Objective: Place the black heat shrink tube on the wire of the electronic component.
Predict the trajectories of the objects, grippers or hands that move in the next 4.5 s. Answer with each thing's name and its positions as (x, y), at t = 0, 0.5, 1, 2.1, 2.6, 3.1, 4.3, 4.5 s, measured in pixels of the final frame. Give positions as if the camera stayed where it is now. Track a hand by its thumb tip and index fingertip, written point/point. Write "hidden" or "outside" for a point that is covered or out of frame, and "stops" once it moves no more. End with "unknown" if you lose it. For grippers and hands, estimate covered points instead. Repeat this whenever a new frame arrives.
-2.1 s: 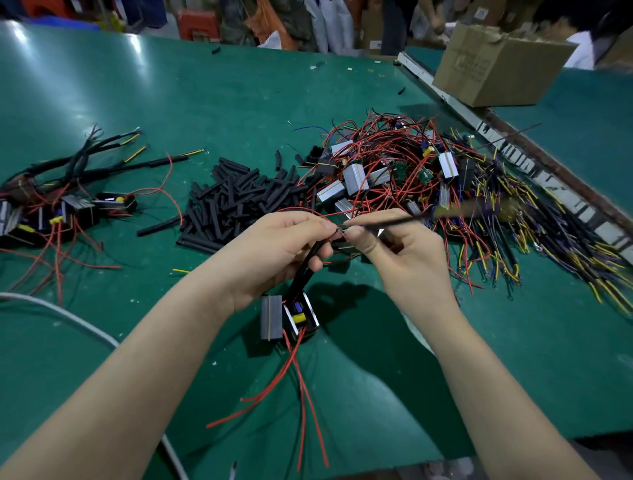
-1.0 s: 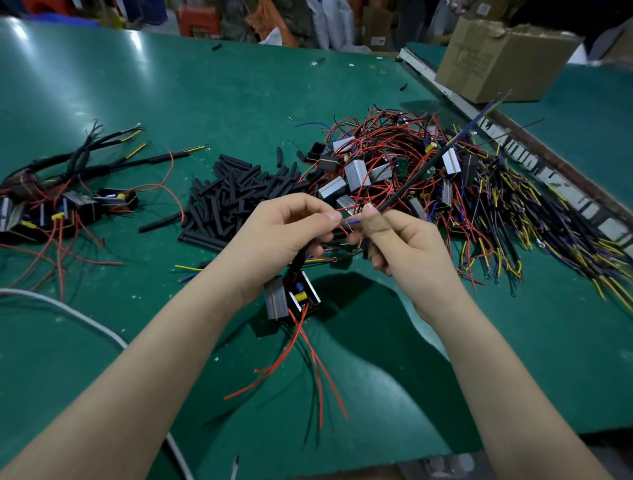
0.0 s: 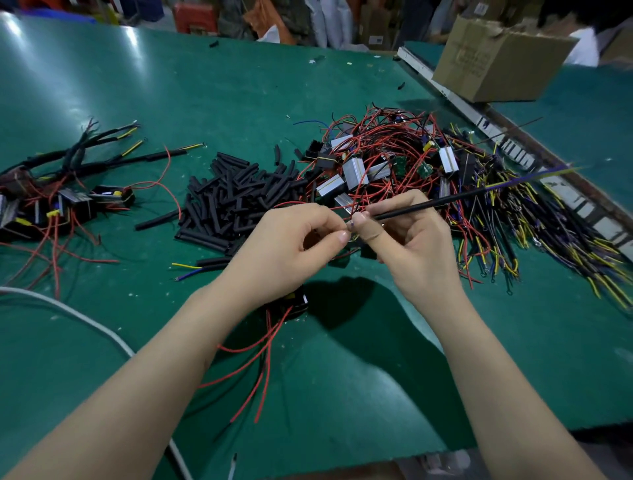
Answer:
pair of electronic modules with red wires: (289, 303) (293, 304) (304, 304) (295, 304) stops
black sleeved cable with blue and yellow wires: (457, 197) (454, 183) (450, 174) (455, 164) (461, 159) (436, 172) (449, 163) (457, 169)
left hand: (345, 233)/(346, 237) (344, 226)/(347, 235) (353, 224)/(356, 233) (344, 222)/(354, 232) (352, 226)/(363, 229) (351, 223)/(358, 234) (351, 221)/(349, 215) (362, 220)/(356, 220)
right hand: (354, 216)/(372, 212) (358, 216)/(368, 198) (358, 215)/(369, 203) (360, 212)/(381, 195) (368, 213)/(390, 189) (370, 210)/(385, 189) (355, 217)/(354, 223) (358, 219)/(356, 222)

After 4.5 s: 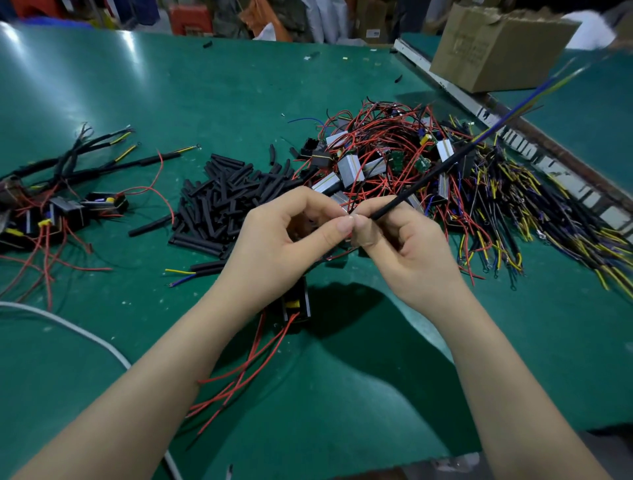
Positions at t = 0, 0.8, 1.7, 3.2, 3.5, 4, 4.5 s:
pair of electronic modules with red wires: (292, 303) (281, 325) (294, 309) (291, 307) (289, 312) (287, 313) (299, 314)
black sleeved cable with blue and yellow wires: (453, 160) (449, 218) (462, 200) (446, 165) (455, 186) (452, 244) (470, 203)
left hand: (356, 218)/(350, 218) (343, 219)/(341, 232) (346, 218)/(351, 215) (342, 214)/(347, 231) (336, 217)/(341, 233) (338, 218)/(338, 233) (349, 233)/(352, 233)
right hand: (352, 217)/(350, 220) (345, 218)/(339, 223) (354, 214)/(347, 217) (346, 217)/(345, 212) (346, 221)/(338, 212) (338, 231)/(338, 225) (350, 215)/(357, 228)

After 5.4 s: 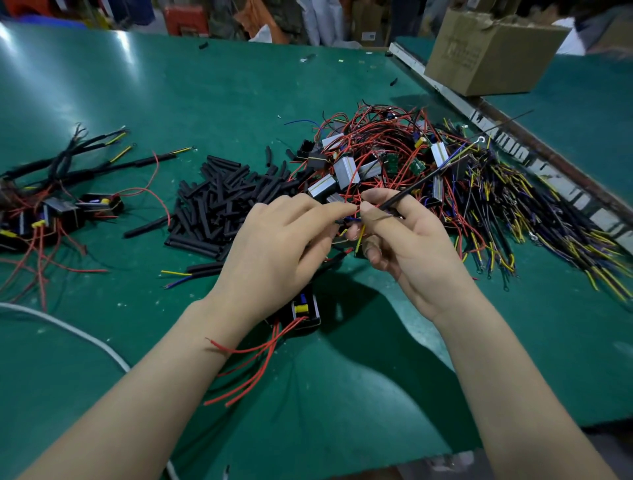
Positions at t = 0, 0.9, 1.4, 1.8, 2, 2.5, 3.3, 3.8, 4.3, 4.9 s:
pair of electronic modules with red wires: (298, 309) (290, 316) (275, 308) (276, 310) (278, 310) (278, 308) (268, 312) (268, 313) (273, 311) (275, 308)
black sleeved cable with blue and yellow wires: (425, 179) (439, 173) (442, 159) (427, 158) (431, 157) (434, 147) (427, 146) (403, 167) (412, 182) (420, 181)
left hand: (332, 223)/(352, 205) (329, 219)/(333, 220) (279, 210)/(304, 223) (330, 251)/(321, 252) (326, 251)/(323, 257) (324, 249)/(319, 257) (333, 264)/(337, 261) (337, 266)/(349, 240) (341, 231)/(341, 227) (336, 222)/(338, 217)
right hand: (360, 204)/(363, 198) (352, 210)/(367, 206) (349, 205)/(365, 202) (359, 194)/(363, 194) (374, 184)/(365, 197) (371, 190)/(358, 202) (364, 196)/(355, 197) (367, 191)/(358, 197) (361, 199)/(365, 205) (356, 202)/(363, 202)

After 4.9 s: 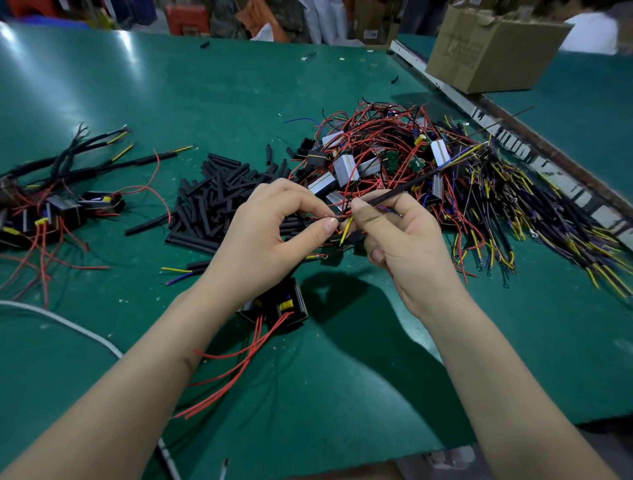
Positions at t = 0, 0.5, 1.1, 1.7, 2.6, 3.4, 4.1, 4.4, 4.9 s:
black sleeved cable with blue and yellow wires: (417, 180) (434, 173) (436, 218) (434, 237) (443, 214) (444, 208) (443, 210) (442, 211) (442, 232)
left hand: (335, 221)/(337, 216) (326, 220)/(333, 218) (321, 213)/(328, 212) (329, 219)/(327, 217) (317, 220)/(325, 216) (329, 232)/(331, 223) (332, 220)/(335, 218) (331, 224)/(325, 227) (323, 211)/(327, 220)
right hand: (355, 201)/(361, 201) (353, 209)/(361, 204) (338, 220)/(334, 215) (342, 220)/(339, 222) (335, 219)/(333, 221) (338, 217)/(334, 222) (335, 216)/(331, 223) (335, 216)/(331, 224) (327, 219)/(327, 220)

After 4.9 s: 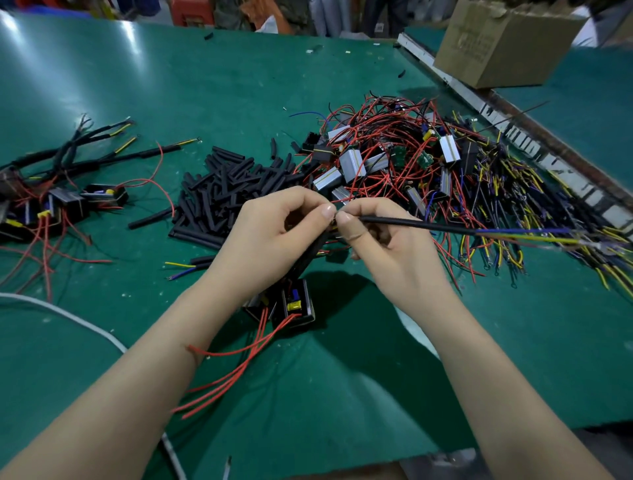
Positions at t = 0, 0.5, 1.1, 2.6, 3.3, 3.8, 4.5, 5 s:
black sleeved cable with blue and yellow wires: (455, 230) (463, 206) (461, 208) (448, 224) (451, 224) (452, 226) (458, 223) (454, 227)
left hand: (332, 207)/(336, 216) (349, 244)/(342, 214) (343, 226)/(339, 215) (324, 230)/(337, 225) (340, 224)/(328, 215) (340, 220)/(329, 211) (339, 214)/(340, 207) (336, 214)/(340, 211)
right hand: (336, 214)/(335, 216) (347, 208)/(346, 217) (342, 216)/(340, 220) (340, 220)/(334, 223) (343, 216)/(332, 210) stops

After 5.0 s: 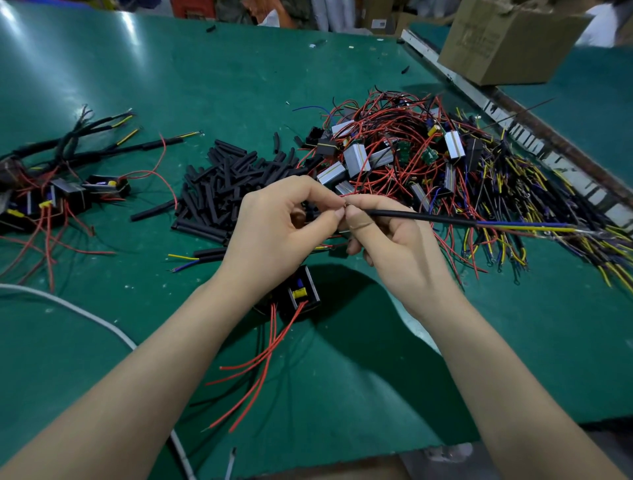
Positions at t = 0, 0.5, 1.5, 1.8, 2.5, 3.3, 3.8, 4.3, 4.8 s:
pair of electronic modules with red wires: (291, 293) (280, 297) (277, 302) (278, 302) (280, 298) (283, 296) (285, 296) (285, 297) (290, 295)
black sleeved cable with blue and yellow wires: (459, 222) (459, 225) (464, 218) (464, 217) (459, 229) (468, 235) (467, 248) (464, 259) (463, 243)
left hand: (340, 208)/(344, 205) (348, 208)/(366, 193) (331, 219)/(345, 215) (329, 220)/(349, 214) (353, 219)/(324, 230) (336, 213)/(334, 219) (333, 207)/(338, 217) (336, 204)/(344, 222) (337, 202)/(344, 222)
right hand: (346, 207)/(337, 202) (341, 212)/(334, 209) (342, 215)/(332, 214) (339, 214)/(331, 218) (345, 213)/(342, 213) (351, 210)/(342, 209) (348, 209)/(341, 205) (349, 210)/(339, 201) (352, 204)/(344, 192)

